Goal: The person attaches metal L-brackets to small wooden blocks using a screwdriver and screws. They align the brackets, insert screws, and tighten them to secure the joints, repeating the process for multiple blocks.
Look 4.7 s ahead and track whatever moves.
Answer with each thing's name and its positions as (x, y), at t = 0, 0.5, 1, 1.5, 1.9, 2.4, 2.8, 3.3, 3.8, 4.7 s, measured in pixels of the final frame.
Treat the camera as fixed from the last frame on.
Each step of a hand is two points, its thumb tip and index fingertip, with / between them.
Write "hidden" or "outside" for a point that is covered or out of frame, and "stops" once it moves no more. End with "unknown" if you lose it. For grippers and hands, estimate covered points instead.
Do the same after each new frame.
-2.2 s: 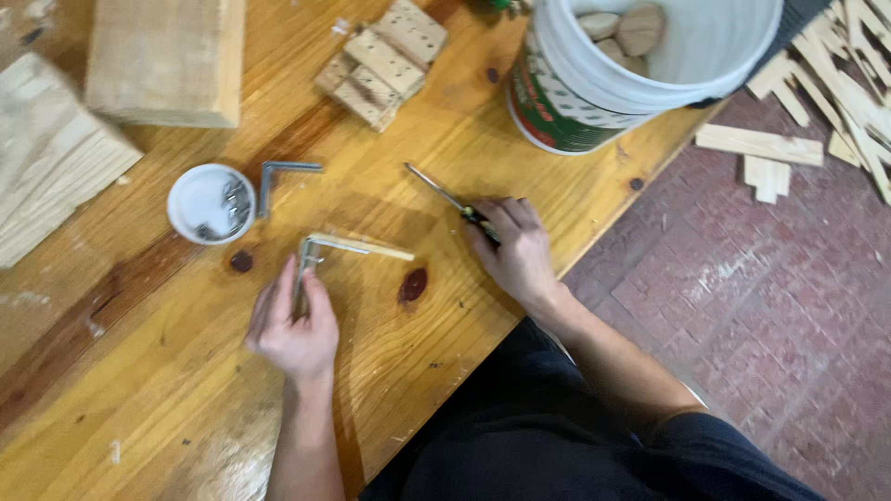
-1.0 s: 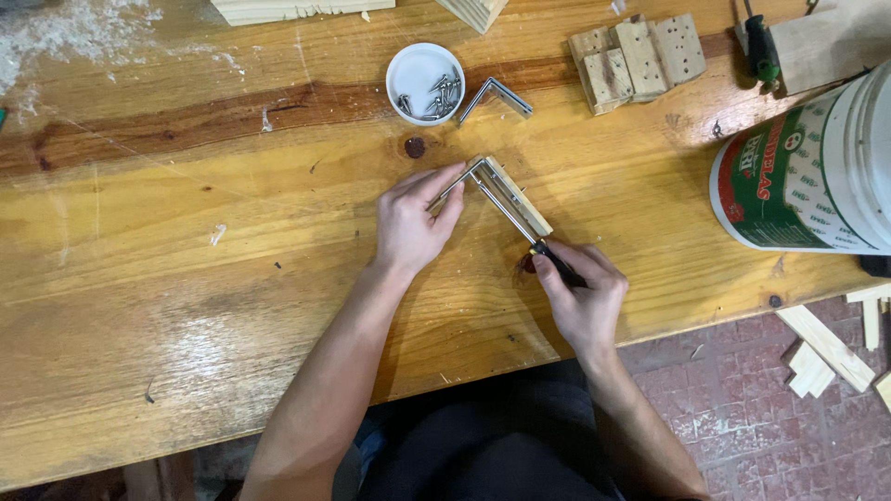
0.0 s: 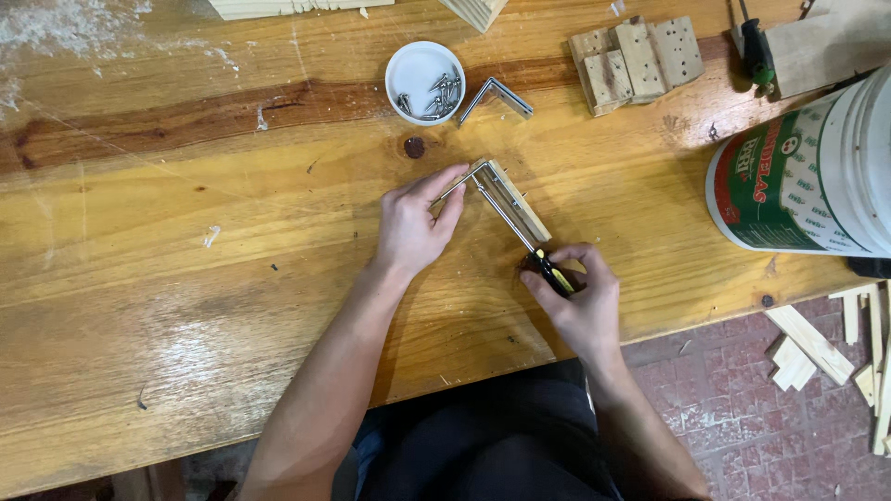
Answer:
right hand: (528, 277)/(554, 254) (539, 260)/(525, 256) (543, 257)/(536, 261) (536, 260)/(536, 258) (540, 264)/(545, 259) (542, 262)/(545, 261) (527, 269)/(553, 262) (525, 268)/(550, 260) (537, 252)/(527, 270) (534, 254)/(530, 257)

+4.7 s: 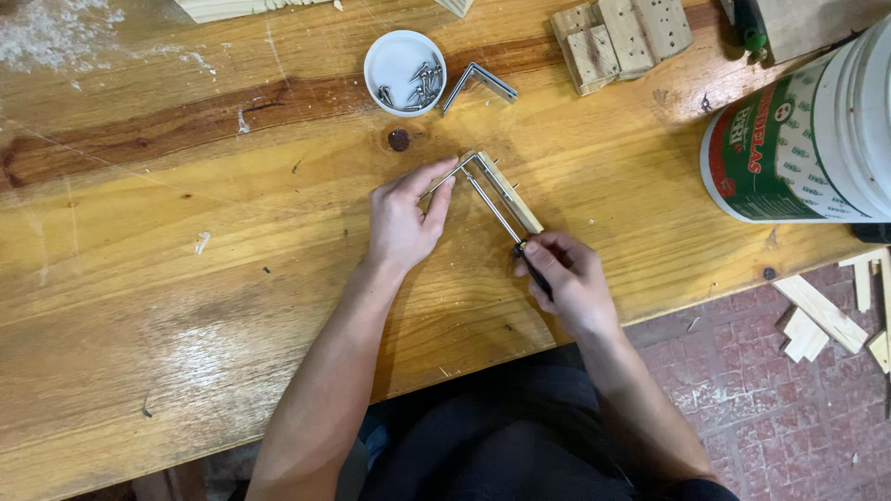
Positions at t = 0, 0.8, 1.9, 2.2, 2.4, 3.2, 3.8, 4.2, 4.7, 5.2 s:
black and yellow screwdriver: (515, 239) (516, 241) (512, 249) (518, 247) (513, 249) (610, 239) (599, 251) (603, 318) stops
left hand: (448, 179)/(460, 165) (447, 176)/(460, 164) (448, 177)/(460, 163) (449, 179)/(463, 167) (447, 177)/(461, 165) (451, 180)/(463, 165) (440, 188)/(449, 172) (437, 185)/(441, 164) (436, 188)/(443, 166) (440, 196)/(441, 162)
right hand: (527, 241)/(524, 244) (531, 239)/(525, 245) (507, 268)/(532, 253) (517, 255)/(532, 251) (518, 247)/(522, 257) (590, 232)/(606, 229) (586, 226)/(605, 217) (484, 251)/(511, 212) (506, 228)/(510, 202) (516, 207)/(515, 194)

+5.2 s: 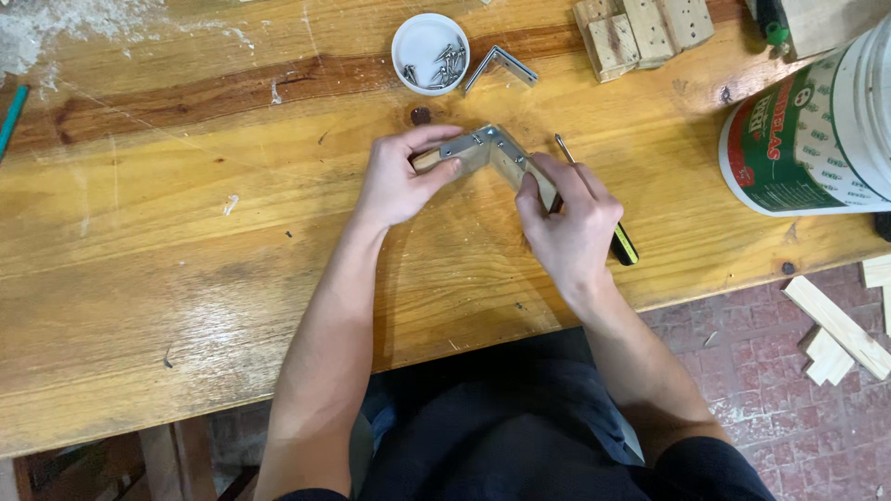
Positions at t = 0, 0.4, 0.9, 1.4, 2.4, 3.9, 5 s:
L-shaped wooden block assembly with metal bracket: (489, 146) (492, 144) (495, 143) (495, 147) (492, 129) (476, 115) (496, 119)
left hand: (459, 167)/(462, 132) (461, 163)/(461, 131) (457, 157)/(462, 132) (453, 167)/(459, 142) (450, 148)/(462, 130) (440, 132)/(436, 110) (452, 148)/(455, 124)
right hand: (532, 175)/(532, 161) (539, 166)/(543, 153) (537, 166)/(538, 156) (538, 166)/(538, 153) (483, 127)/(483, 109) (461, 149)/(457, 146) (470, 140)/(468, 136)

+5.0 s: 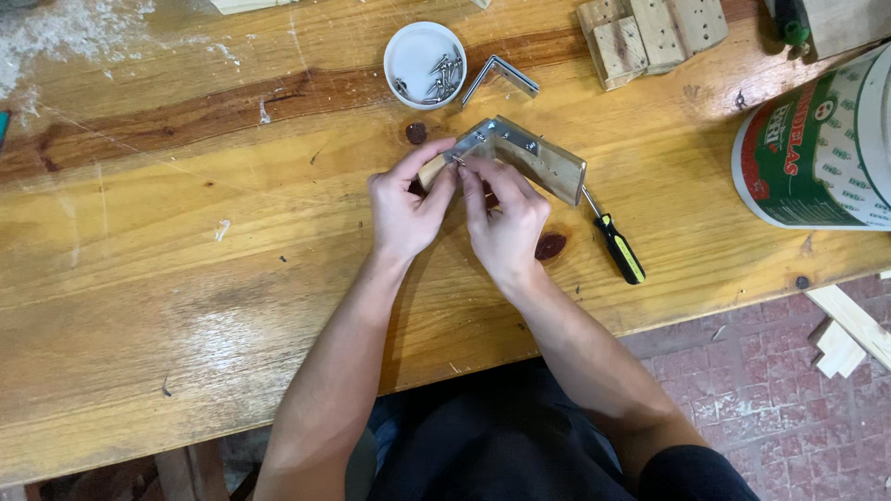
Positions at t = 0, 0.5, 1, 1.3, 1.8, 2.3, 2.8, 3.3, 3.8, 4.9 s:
black and yellow screwdriver: (603, 221) (603, 221) (603, 221) (603, 221) (605, 219) (541, 263) (527, 248) (528, 242) (518, 249) (517, 245)
L-shaped wooden block assembly with metal bracket: (496, 141) (499, 139) (498, 135) (503, 151) (507, 156) (505, 151) stops
small silver screw: (457, 161) (458, 158) (460, 163) (464, 173) (471, 177) (467, 170) stops
right hand: (469, 166)/(465, 164) (463, 164)/(460, 169) (465, 217)/(463, 219) (569, 274)/(566, 274) (615, 235)/(629, 219) (545, 277)/(550, 259) (530, 260)/(534, 244) (541, 255)/(541, 239) (524, 263)/(530, 253) (517, 262)/(520, 256)

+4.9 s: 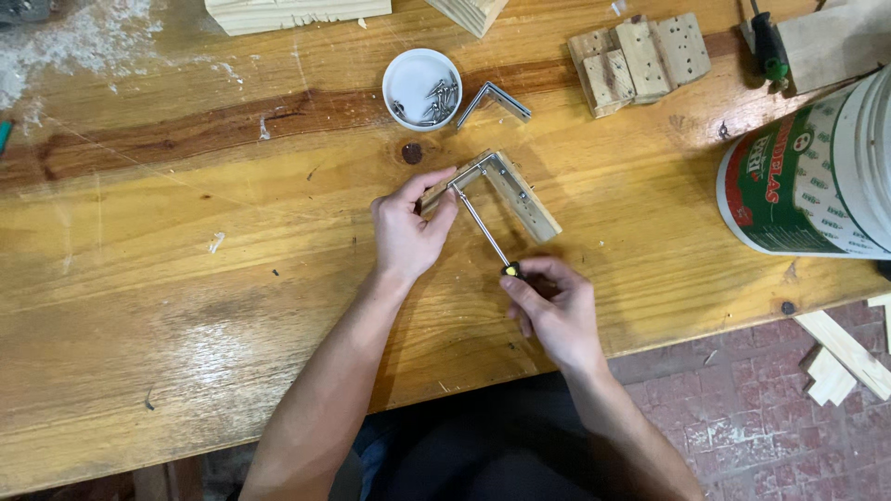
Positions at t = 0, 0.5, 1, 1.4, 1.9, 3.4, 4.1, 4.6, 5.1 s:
right hand: (506, 281)/(510, 275) (497, 279)/(512, 269) (493, 280)/(509, 263) (510, 264)/(501, 293) (513, 264)/(507, 284) (508, 264)/(522, 264) (511, 267)/(516, 270) (507, 274)/(519, 272) (505, 271)/(525, 265)

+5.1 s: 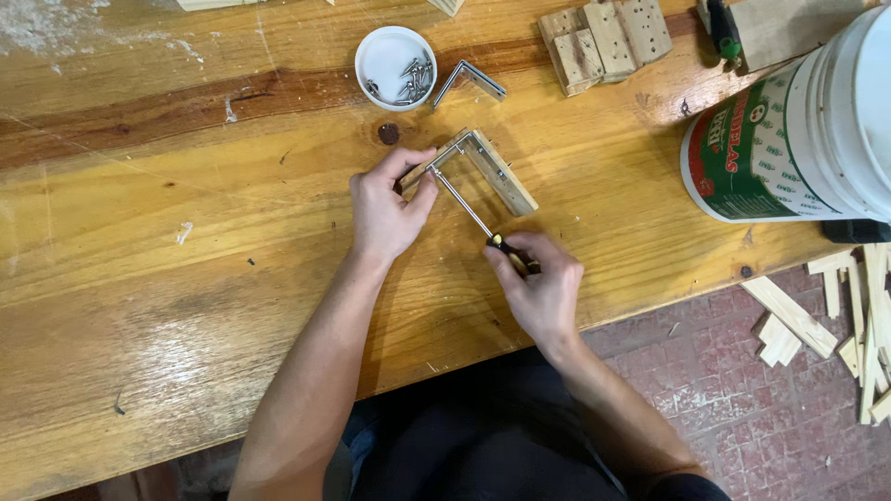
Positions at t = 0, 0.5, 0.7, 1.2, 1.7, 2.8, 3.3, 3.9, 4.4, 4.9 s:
right hand: (489, 248)/(508, 240) (489, 248)/(508, 242) (498, 242)/(495, 261) (491, 244)/(487, 265) (490, 244)/(490, 246) (486, 244)/(485, 239) (495, 240)/(492, 249) (488, 240)/(485, 251) (488, 240)/(488, 256) (489, 242)/(500, 243)

